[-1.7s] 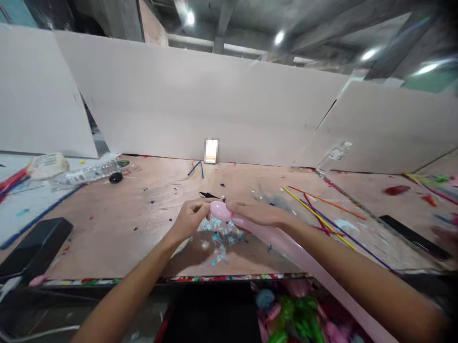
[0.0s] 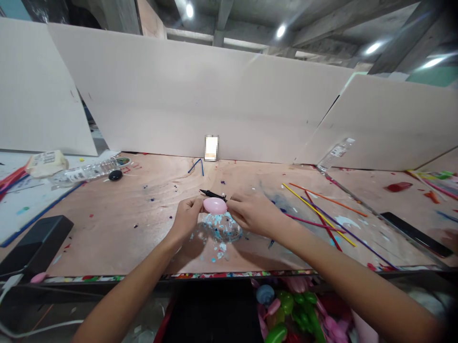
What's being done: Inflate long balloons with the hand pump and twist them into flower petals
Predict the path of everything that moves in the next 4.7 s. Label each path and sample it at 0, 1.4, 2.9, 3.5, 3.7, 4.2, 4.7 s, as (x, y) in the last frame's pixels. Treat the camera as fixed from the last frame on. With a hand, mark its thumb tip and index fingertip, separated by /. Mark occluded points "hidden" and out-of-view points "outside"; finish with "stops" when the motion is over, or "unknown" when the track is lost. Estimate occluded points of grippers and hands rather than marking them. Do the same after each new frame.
long pink balloon: (216, 206) (304, 216) (321, 241) (321, 249) (354, 282) (272, 275) (278, 285)
left hand: (205, 198)/(211, 207) (223, 213)/(224, 220) (204, 232)/(223, 222) (212, 227)/(231, 218) (214, 219)/(229, 208) (209, 210)/(216, 218) (214, 204)/(222, 191)
right hand: (231, 210)/(232, 211) (231, 207)/(231, 209) (224, 212)/(220, 216) (224, 213)/(220, 217) (221, 210)/(215, 216) (222, 200)/(222, 210) (217, 203)/(216, 212)

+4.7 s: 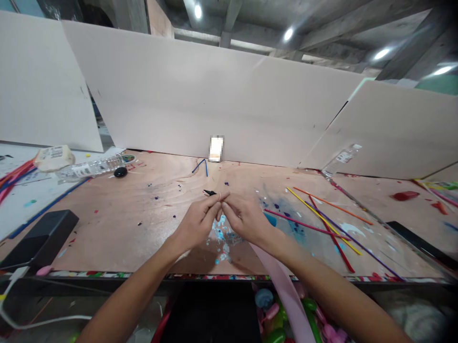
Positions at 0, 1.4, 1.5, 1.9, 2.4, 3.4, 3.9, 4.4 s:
long pink balloon: (286, 291) (300, 294) (301, 295) (308, 297) (235, 211) (242, 213) (295, 302) (292, 316)
left hand: (222, 205)/(230, 192) (221, 205)/(230, 191) (220, 208)/(229, 194) (220, 207)/(223, 205) (220, 214)/(214, 217) (226, 216)/(230, 219) (226, 224)/(234, 224) (222, 236)/(235, 237)
right hand: (224, 205)/(223, 213) (229, 208)/(229, 218) (228, 208)/(229, 216) (228, 206)/(226, 207) (226, 213)/(222, 217) (231, 215)/(231, 220) (236, 223)/(237, 227) (235, 231)/(237, 236)

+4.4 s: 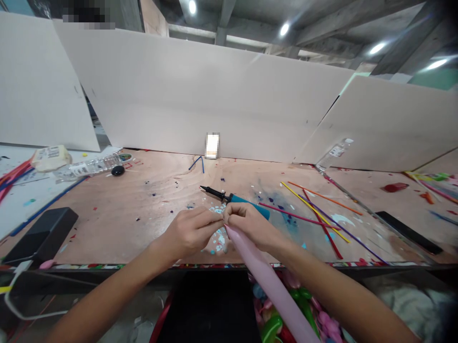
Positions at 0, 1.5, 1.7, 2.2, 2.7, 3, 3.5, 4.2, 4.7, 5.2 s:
long pink balloon: (276, 291) (293, 293) (292, 293) (293, 297) (282, 295) (277, 298) (274, 305) (218, 226) (216, 221) (218, 222)
left hand: (214, 225)/(226, 225) (219, 234)/(224, 236) (221, 235)/(221, 236) (209, 233)/(214, 240) (227, 230)/(227, 232) (223, 233)/(223, 229) (227, 232)/(226, 225) (203, 226)/(206, 225) (210, 222)/(216, 224) (203, 219)/(207, 220)
right hand: (227, 220)/(228, 225) (221, 235)/(226, 238) (220, 235)/(225, 238) (227, 232)/(229, 237) (230, 225)/(230, 232) (229, 225)/(228, 229) (227, 227)/(224, 228) (219, 226)/(222, 226) (218, 222)/(217, 222) (217, 228)/(224, 225)

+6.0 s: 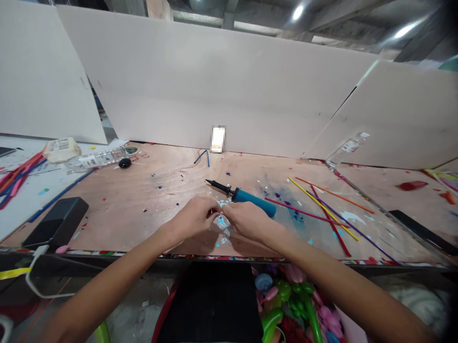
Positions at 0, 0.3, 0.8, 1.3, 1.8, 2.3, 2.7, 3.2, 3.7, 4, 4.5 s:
long pink balloon: (219, 214) (352, 329) (305, 273) (225, 235) (331, 314) (277, 285) (269, 272) (268, 283) (295, 270) (288, 283) (283, 281)
left hand: (215, 214)/(220, 215) (221, 216)/(226, 204) (218, 213)/(221, 214) (207, 235)/(217, 246) (215, 240)/(217, 245) (221, 209)/(218, 219) (212, 186)/(220, 187) (220, 204)/(229, 200) (220, 210)/(219, 211) (218, 224)/(234, 207) (216, 217)/(219, 218)
right hand: (228, 219)/(225, 217) (228, 214)/(227, 214) (228, 216)/(237, 226) (222, 239)/(226, 238) (231, 231)/(232, 229) (225, 214)/(225, 225) (229, 197)/(225, 213) (220, 213)/(225, 225) (224, 212)/(226, 221) (229, 214)/(235, 225) (227, 213)/(237, 226)

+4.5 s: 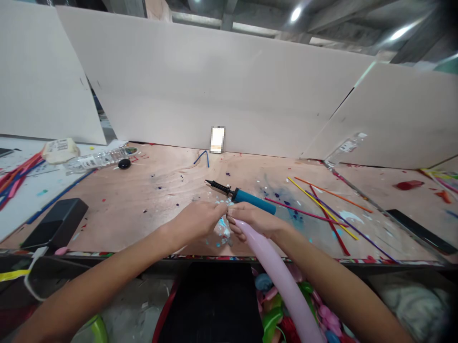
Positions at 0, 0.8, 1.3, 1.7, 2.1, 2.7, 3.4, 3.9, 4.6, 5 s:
long pink balloon: (283, 280) (244, 194) (224, 221) (200, 217) (210, 185) (212, 193) (214, 186) (231, 183) (235, 193) (243, 203)
left hand: (216, 218)/(219, 218) (257, 202)/(254, 215) (233, 188)/(232, 200) (224, 185)/(222, 195) (179, 194)/(176, 196) (220, 193)/(216, 197) (209, 192)/(204, 200) (180, 193)/(180, 196) (234, 198)/(233, 185) (241, 208)/(246, 209)
right hand: (228, 213)/(237, 226) (233, 143)/(236, 147) (224, 159)/(228, 160) (234, 169)/(234, 172) (283, 167)/(292, 175) (242, 174)/(234, 176) (265, 160)/(263, 170) unknown

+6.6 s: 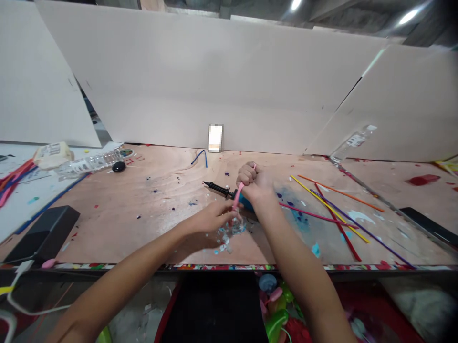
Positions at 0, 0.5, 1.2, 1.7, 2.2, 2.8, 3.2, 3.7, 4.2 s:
long pink balloon: (238, 195) (238, 193) (220, 196) (209, 206) (211, 219) (194, 221) (194, 220) (193, 220) (192, 207)
blue and black hand pump: (243, 200) (243, 200) (243, 200) (243, 200) (243, 200) (239, 192) (237, 193) (237, 193) (237, 184)
left hand: (239, 212)/(243, 210) (214, 210)/(212, 225) unknown
right hand: (248, 164)/(257, 170) (270, 161)/(280, 167) (356, 186)/(365, 203) (209, 192)/(209, 200) (212, 199)/(206, 202) (230, 196)/(228, 190) (232, 196)/(227, 191) (231, 197)/(226, 193) (227, 190)/(219, 187)

